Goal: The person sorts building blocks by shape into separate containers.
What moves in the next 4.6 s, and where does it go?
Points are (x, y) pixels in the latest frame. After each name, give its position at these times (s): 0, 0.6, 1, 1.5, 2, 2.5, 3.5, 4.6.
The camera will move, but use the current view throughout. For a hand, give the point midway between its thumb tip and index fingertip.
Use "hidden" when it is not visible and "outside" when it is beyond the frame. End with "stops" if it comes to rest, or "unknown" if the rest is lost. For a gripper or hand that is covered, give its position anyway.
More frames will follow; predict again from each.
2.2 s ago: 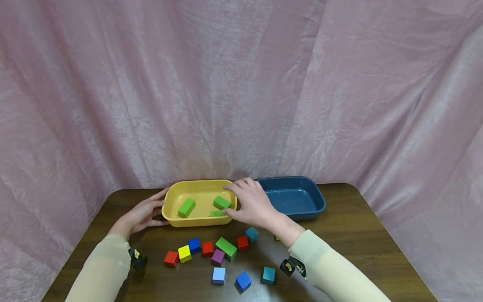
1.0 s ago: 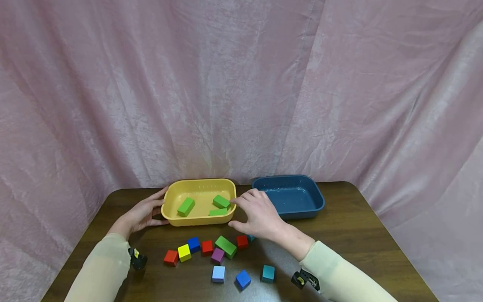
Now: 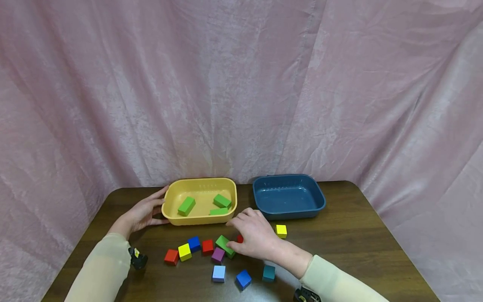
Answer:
green rectangular block: (225, 245) (225, 245) (225, 245) (224, 245) (224, 247) (224, 244) (226, 226) (224, 195)
right hand: (225, 235) (223, 244) (223, 248) (227, 248) (227, 248) (226, 244) (227, 224) (225, 194)

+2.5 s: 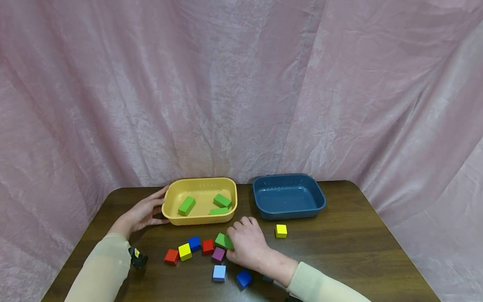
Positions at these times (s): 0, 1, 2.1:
green rectangular block: (225, 242) (227, 223) (225, 192)
right hand: (227, 243) (228, 222) (225, 192)

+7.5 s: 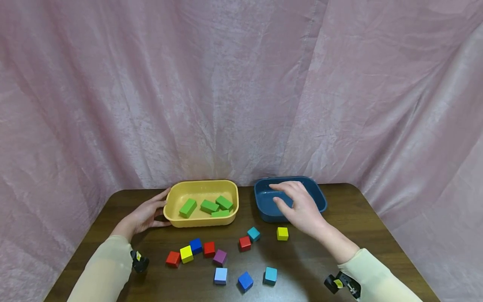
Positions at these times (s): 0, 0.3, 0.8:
right hand: (270, 193) (285, 192) (307, 192)

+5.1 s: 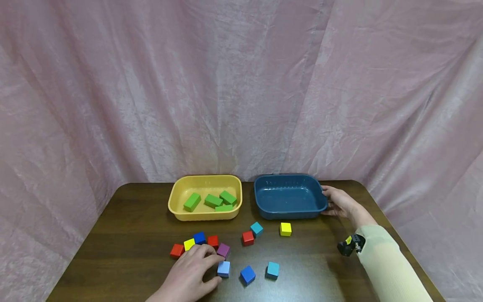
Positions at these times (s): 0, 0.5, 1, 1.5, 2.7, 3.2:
pale blue cube: (223, 269) (223, 269) (224, 270) (224, 269) (227, 259) (242, 226)
left hand: (222, 269) (222, 269) (221, 269) (221, 268) (225, 258) (239, 226)

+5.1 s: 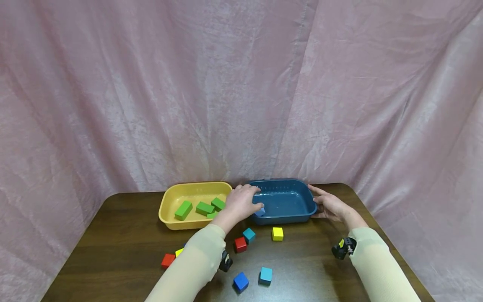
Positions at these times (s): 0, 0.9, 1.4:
pale blue cube: (260, 211) (257, 202) (257, 202)

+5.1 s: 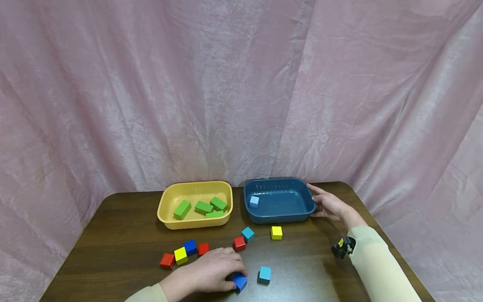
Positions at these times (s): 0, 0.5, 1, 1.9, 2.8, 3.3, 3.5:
dark blue cube: (240, 282) (239, 272) (238, 255) (248, 217) (252, 195) (257, 193) (260, 194)
left hand: (240, 280) (240, 271) (238, 255) (247, 218) (254, 196) (257, 193) (259, 193)

